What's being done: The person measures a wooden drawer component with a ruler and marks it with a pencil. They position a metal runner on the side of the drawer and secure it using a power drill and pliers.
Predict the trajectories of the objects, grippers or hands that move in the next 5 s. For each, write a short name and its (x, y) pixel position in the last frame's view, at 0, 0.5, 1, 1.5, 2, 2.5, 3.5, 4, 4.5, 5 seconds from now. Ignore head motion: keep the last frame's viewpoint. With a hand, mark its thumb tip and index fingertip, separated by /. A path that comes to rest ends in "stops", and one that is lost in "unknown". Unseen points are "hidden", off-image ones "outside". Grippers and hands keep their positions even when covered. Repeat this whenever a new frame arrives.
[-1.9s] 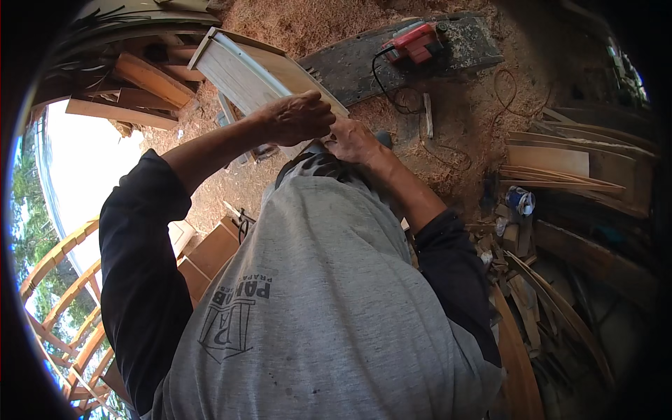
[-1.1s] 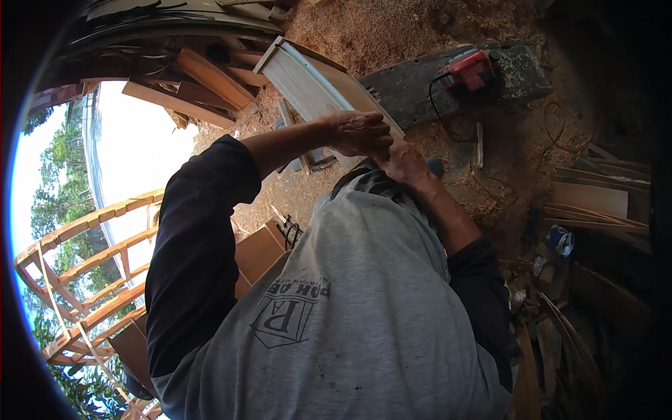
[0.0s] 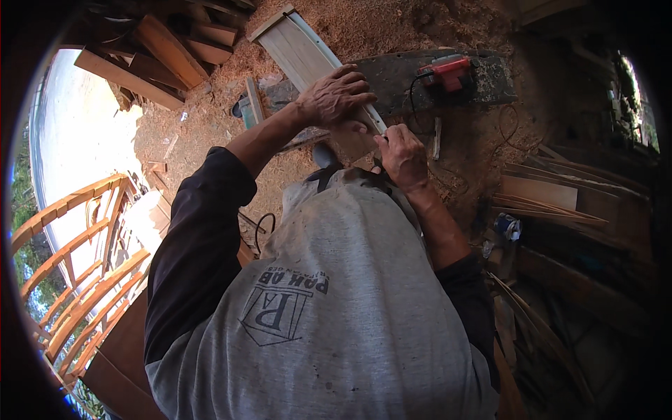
left hand: (365, 131)/(375, 95) (372, 126)/(381, 97) stops
right hand: (377, 139)/(388, 137) (390, 136)/(406, 139) (396, 137)/(401, 135) (396, 140)/(407, 135) (391, 133)/(413, 143) (399, 143)/(417, 136) (393, 140)/(405, 131) (400, 137)/(414, 144) (403, 137)/(407, 140) (403, 141)/(406, 139)

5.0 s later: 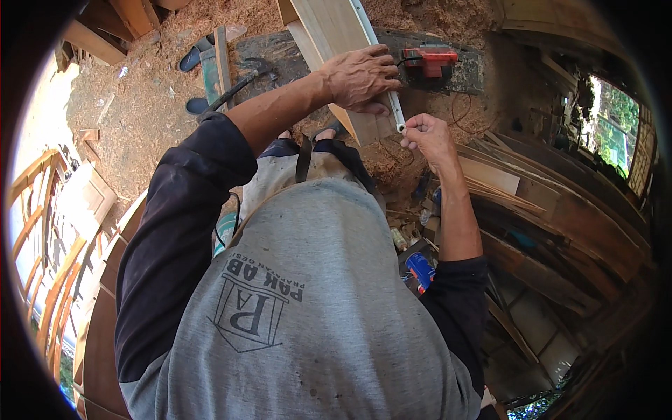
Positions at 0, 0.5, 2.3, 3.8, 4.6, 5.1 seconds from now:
right hand: (404, 129)/(406, 127) (400, 130)/(403, 130) (390, 125)/(403, 126) (388, 130)/(405, 127) (390, 127)/(406, 131) (389, 125)/(402, 129)

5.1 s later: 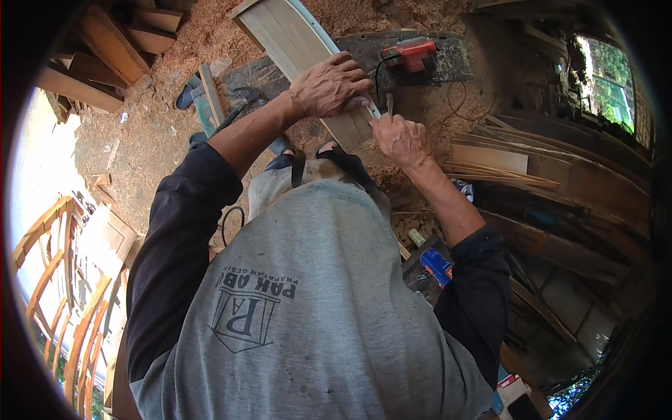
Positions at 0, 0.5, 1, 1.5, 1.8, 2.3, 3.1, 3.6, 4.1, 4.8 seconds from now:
wooden drawer with white metal runner: (307, 63) (305, 62) (304, 58) (305, 57) (304, 60) (314, 85) (334, 113) (342, 100) (351, 94) (357, 87)
left hand: (364, 103)/(367, 84) (363, 106)/(363, 84) (364, 107)/(363, 83) (364, 109)/(364, 84) (369, 104)/(355, 86) outside/(297, 16) (223, 25)/(235, 55) (228, 36)/(245, 62) (243, 43)/(263, 69) (235, 62)/(257, 80)
right hand: (372, 126)/(386, 127) (368, 128)/(385, 129) (370, 129)/(386, 126) (373, 129)/(385, 126) (376, 118)/(386, 133) (382, 124)/(363, 121) (436, 133)/(425, 131) (443, 113)/(441, 99) (435, 85)/(430, 72) (380, 105)/(379, 59)

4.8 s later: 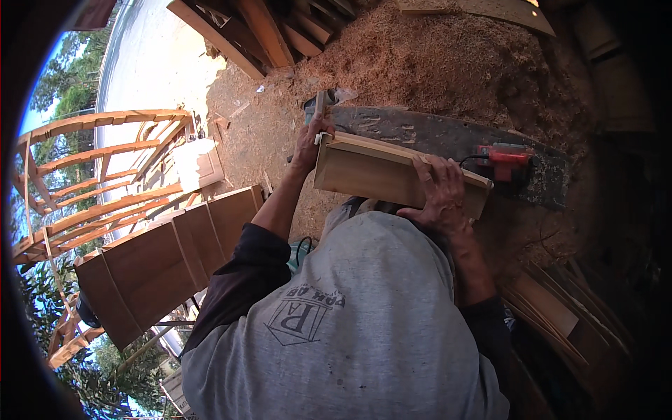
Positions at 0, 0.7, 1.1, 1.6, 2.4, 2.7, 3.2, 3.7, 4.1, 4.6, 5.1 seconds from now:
wooden drawer with white metal runner: (399, 175) (403, 170) (408, 171) (400, 173) (404, 176) (410, 181) (412, 177) (405, 173) (406, 173) (403, 168) (407, 162)
left hand: (315, 113)/(332, 133) (324, 135)/(325, 126) (334, 129)/(324, 135) (318, 118)/(307, 149) (336, 154)/(337, 139) (359, 161)/(355, 144) (385, 158)/(388, 141) (412, 149)/(396, 135) (416, 139)/(386, 135) (405, 144)/(394, 127) (392, 136)/(396, 112)
right hand: (407, 200)/(422, 158) (412, 202)/(426, 157) (417, 202)/(432, 158) (411, 198)/(423, 156) (428, 201)/(441, 159) (443, 202)/(455, 162) (456, 199)/(472, 165) (458, 200)/(482, 161) (460, 195)/(481, 158) (458, 193)/(478, 152) (458, 192)/(481, 151)

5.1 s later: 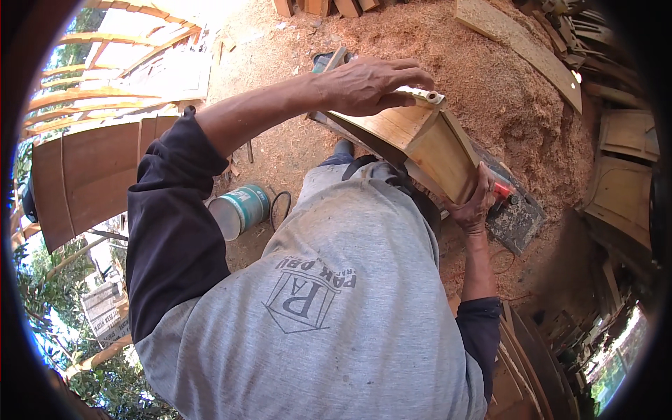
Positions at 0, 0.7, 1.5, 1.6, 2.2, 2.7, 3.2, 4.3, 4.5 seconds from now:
wooden drawer with white metal runner: (412, 140) (419, 141) (416, 158) (417, 159) (419, 167) (422, 170) (420, 170) (404, 151) (404, 154)
left hand: (417, 106)/(429, 88) (401, 98)/(406, 85) (384, 117)/(392, 103) (385, 118)/(390, 104) (377, 123)/(385, 109) (367, 125)/(380, 111) (367, 126)/(370, 113) (394, 131)/(388, 117) (389, 126)/(401, 118)
right hand: (442, 191)/(482, 163) (435, 190)/(474, 158) (435, 195)/(468, 164) (435, 195)/(468, 164) (433, 200)/(466, 166) (433, 202)/(464, 166) (434, 199)/(464, 164) (449, 193)/(466, 170) (451, 191)/(467, 170)

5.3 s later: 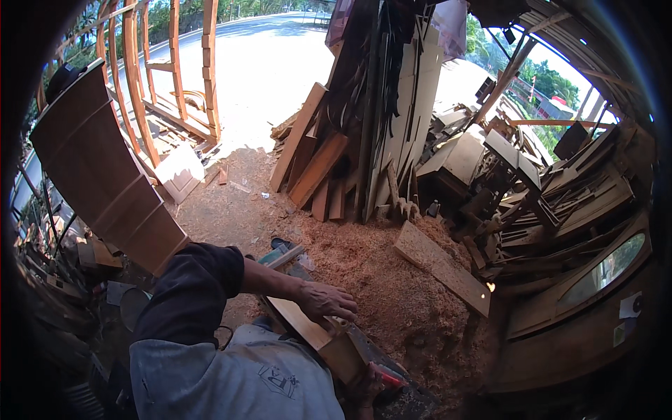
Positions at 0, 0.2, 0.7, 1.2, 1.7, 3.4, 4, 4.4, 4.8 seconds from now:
wooden drawer with white metal runner: (323, 338) (326, 333) (321, 324) (323, 327) (327, 322) (346, 366) (336, 360) (336, 351) (331, 333)
blue lubricant spray can: hidden hidden hidden hidden hidden outside outside outside (353, 392)
left hand: (328, 334)/(348, 319) (303, 350)/(353, 318) (315, 350)/(365, 329) (319, 360)/(367, 340) (321, 360)/(372, 339) (316, 334)/(363, 324) (310, 326)/(360, 315) (304, 318)/(351, 298) (304, 319)/(345, 296)
right hand: (348, 373)/(372, 364) (351, 377)/(376, 366) (361, 349)/(379, 339) (365, 355)/(377, 356) (370, 360)/(380, 352) (331, 405)/(355, 417) outside outside (347, 384)/(394, 382)

